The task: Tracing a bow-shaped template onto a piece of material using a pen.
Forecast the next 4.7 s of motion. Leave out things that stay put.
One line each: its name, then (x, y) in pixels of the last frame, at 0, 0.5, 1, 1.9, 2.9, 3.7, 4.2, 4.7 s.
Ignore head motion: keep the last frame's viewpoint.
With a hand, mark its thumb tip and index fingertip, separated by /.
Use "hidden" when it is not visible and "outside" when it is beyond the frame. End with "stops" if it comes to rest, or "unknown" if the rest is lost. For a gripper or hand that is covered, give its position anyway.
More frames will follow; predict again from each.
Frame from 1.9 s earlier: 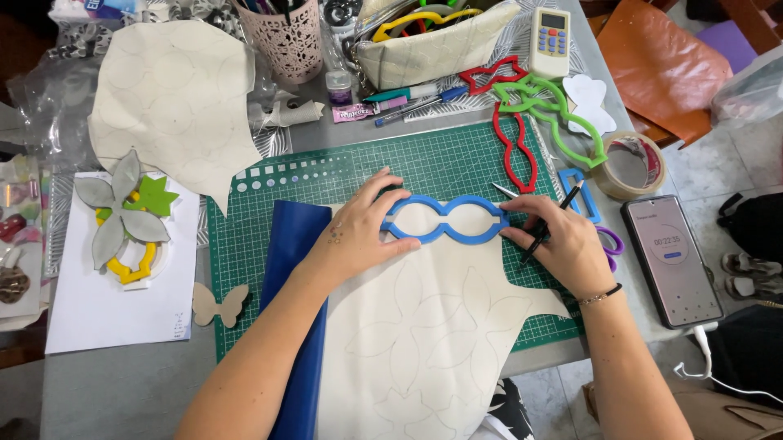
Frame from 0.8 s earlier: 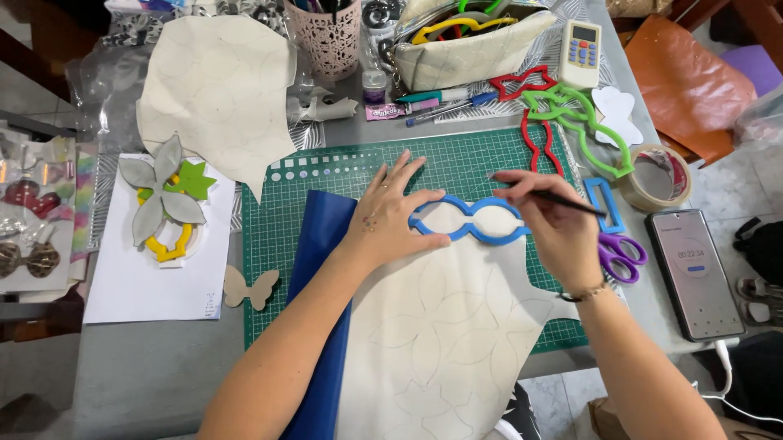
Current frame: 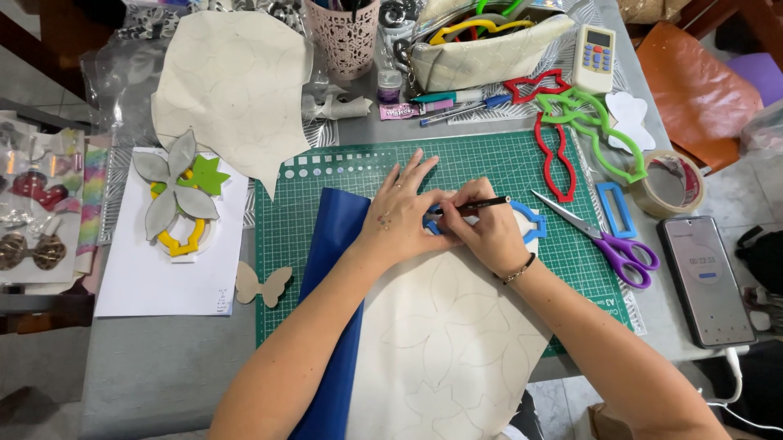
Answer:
black pencil: (475, 204) (475, 201) (482, 200) (519, 188) (484, 198) (522, 222) (535, 218) (549, 238)
right hand: (441, 208)/(459, 204) (440, 206)/(458, 204) (450, 206)/(465, 204) (494, 194)/(505, 191) (453, 205)/(470, 199) (491, 218)/(509, 218) (504, 213)/(522, 215) (511, 243)/(520, 207)

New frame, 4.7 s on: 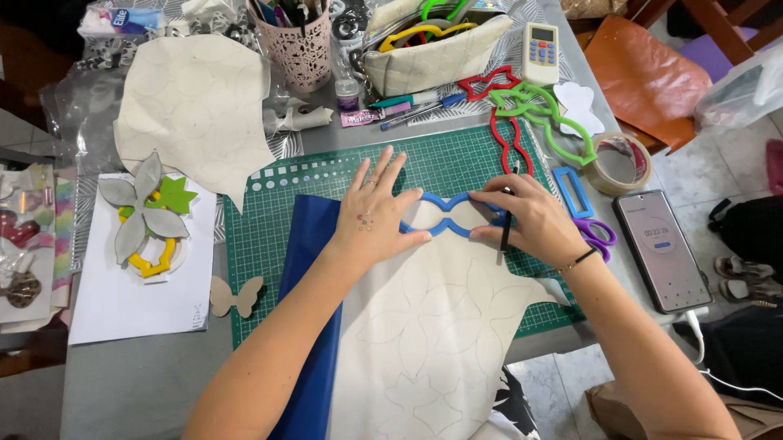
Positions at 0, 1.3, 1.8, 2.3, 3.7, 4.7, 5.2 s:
black pencil: (507, 222) (501, 194) (519, 199) (539, 203) (547, 196) (503, 199) (508, 190)
left hand: (430, 237)/(418, 193) (471, 236)/(465, 193) stops
right hand: (472, 231)/(478, 197) (472, 200)/(489, 193) (492, 200)/(506, 196) (511, 207)/(524, 203) (513, 200)/(527, 199) (475, 202)/(489, 198) (484, 210)/(492, 200)

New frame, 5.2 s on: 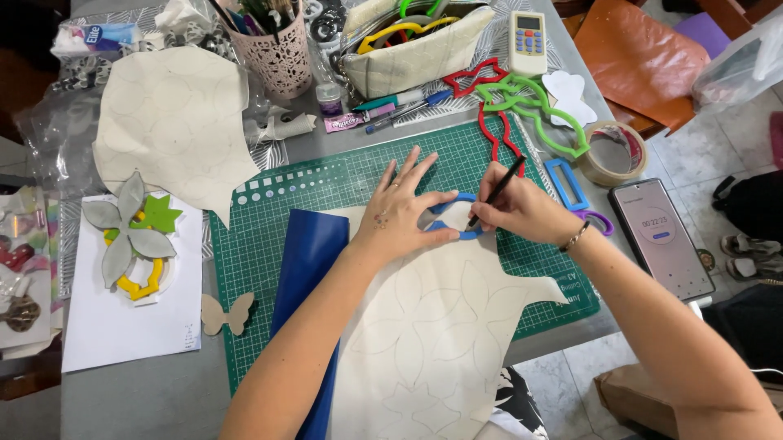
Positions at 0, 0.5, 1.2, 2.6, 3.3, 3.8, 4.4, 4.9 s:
blue bow-shaped template: (437, 218) (438, 216) (439, 227) (433, 260) (434, 254) (455, 246) (525, 204) (558, 204)
black pencil: (498, 189) (505, 170) (519, 212) (503, 244) (505, 242) (520, 233) (603, 220) (640, 232)
blue material sheet with cream backing: (401, 321) (401, 321) (401, 321) (401, 321) (393, 329) (383, 329) (397, 331) (409, 330)
left hand: (463, 238)/(455, 195) (464, 238)/(456, 195) (398, 281)/(387, 213) (410, 292)/(390, 237) (350, 329)/(303, 259) (273, 328)/(243, 283) (278, 323)/(273, 291) (309, 329)/(287, 287)
right hand: (474, 211)/(482, 201) (487, 192)/(489, 182) (475, 257)/(476, 189) (458, 287)/(462, 216) (456, 285)/(466, 225) (479, 273)/(486, 219) (541, 240)/(571, 190) (572, 244)/(612, 201)

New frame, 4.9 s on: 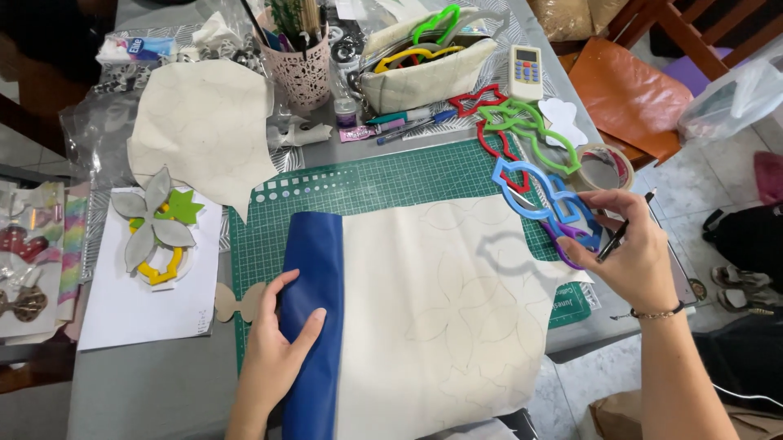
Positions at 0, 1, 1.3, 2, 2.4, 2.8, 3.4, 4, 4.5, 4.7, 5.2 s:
blue bow-shaped template: (549, 205) (562, 217) (554, 225) (523, 231) (534, 223) (553, 243) (361, 299) (354, 300) (352, 296) (365, 295) (539, 226)
black pencil: (621, 230) (629, 256) (623, 260) (586, 251) (594, 250) (618, 273) (422, 271) (426, 298) (425, 303) (439, 296) (607, 274)
blue material sheet with cream backing: (410, 320) (404, 323) (405, 323) (398, 317) (399, 298) (426, 289) (410, 265) stops
left hand: (319, 310)/(298, 273) (327, 346)/(272, 290) (333, 346)/(268, 284) (304, 315)/(277, 268) (328, 222)/(350, 189) (391, 190)/(409, 152) (343, 349)/(309, 275) (341, 339)/(300, 272) (341, 338)/(294, 270) (341, 338)/(297, 270) (358, 331)/(343, 264)
right hand: (562, 241)/(597, 202) (573, 253)/(606, 226) (570, 258)/(601, 233) (540, 257)/(563, 226) (548, 250)/(579, 227) (573, 276)/(604, 253) (391, 317)/(397, 277) (382, 328)/(399, 278) (375, 331)/(399, 288) (393, 326)/(412, 282) (555, 267)/(602, 243)

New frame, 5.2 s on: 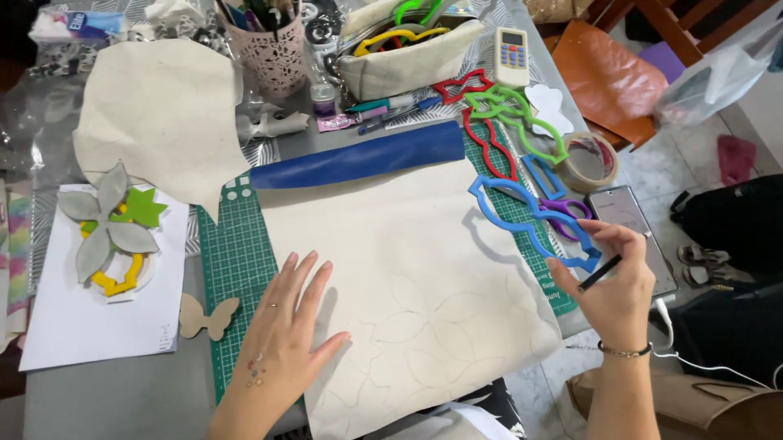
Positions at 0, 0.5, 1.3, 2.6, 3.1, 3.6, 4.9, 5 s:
blue bow-shaped template: (533, 220) (479, 247) (489, 222) (488, 244) (459, 272) (459, 284) (465, 276) (470, 282)
black pencil: (603, 269) (549, 259) (568, 288) (593, 292) (558, 295) (562, 310) (564, 311) (571, 322)
left hand: (349, 334)/(331, 266) (436, 289)/(430, 220) (466, 216)/(473, 164) (448, 260)/(446, 187) (427, 297)/(415, 242) (429, 300)/(420, 253) (427, 286)/(425, 239) (432, 290)/(433, 241)
right hand: (550, 262)/(598, 237) (508, 271)/(529, 233) (516, 281)/(536, 267) (540, 284)/(560, 268) (513, 297)/(524, 273) (512, 319)/(523, 287) (513, 316)/(528, 286) (517, 324)/(534, 299)

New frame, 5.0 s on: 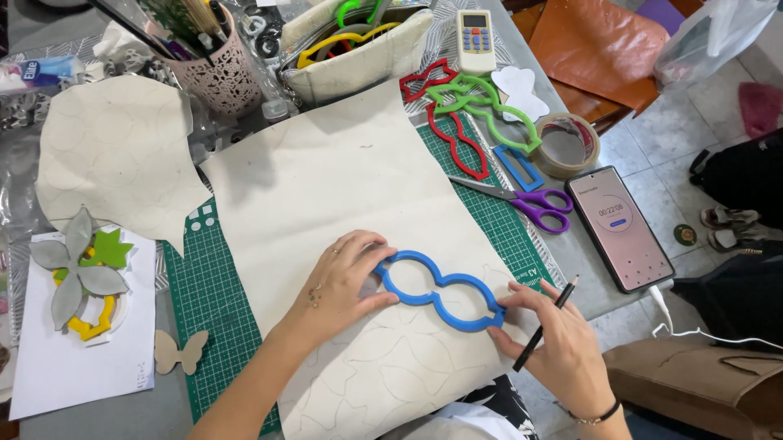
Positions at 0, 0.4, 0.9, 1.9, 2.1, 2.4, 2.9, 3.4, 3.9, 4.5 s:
blue bow-shaped template: (437, 290) (455, 287) (454, 284) (518, 285) (480, 276) (339, 301) (307, 318) (305, 311) (303, 305) (298, 302)
black pencil: (544, 324) (552, 350) (550, 348) (631, 359) (597, 338) (453, 276) (385, 253) (388, 255) (380, 250) (380, 254)
left hand: (398, 302)/(394, 251) (416, 281)/(421, 236) (415, 281)/(422, 228) (286, 397)/(267, 360) (288, 419)/(269, 379) (299, 376)/(241, 319) (303, 361)/(258, 320) (292, 352)/(254, 312) (292, 351)/(255, 316) (279, 345)/(245, 308)
right hand: (490, 329)/(505, 302) (494, 347)/(520, 329) (493, 345)/(520, 327) (582, 337)/(619, 335) (550, 319)/(583, 313) (413, 300)/(437, 283) (366, 288)/(361, 272) (366, 291)/(363, 271) (357, 274)/(348, 259) (356, 283)/(345, 264)

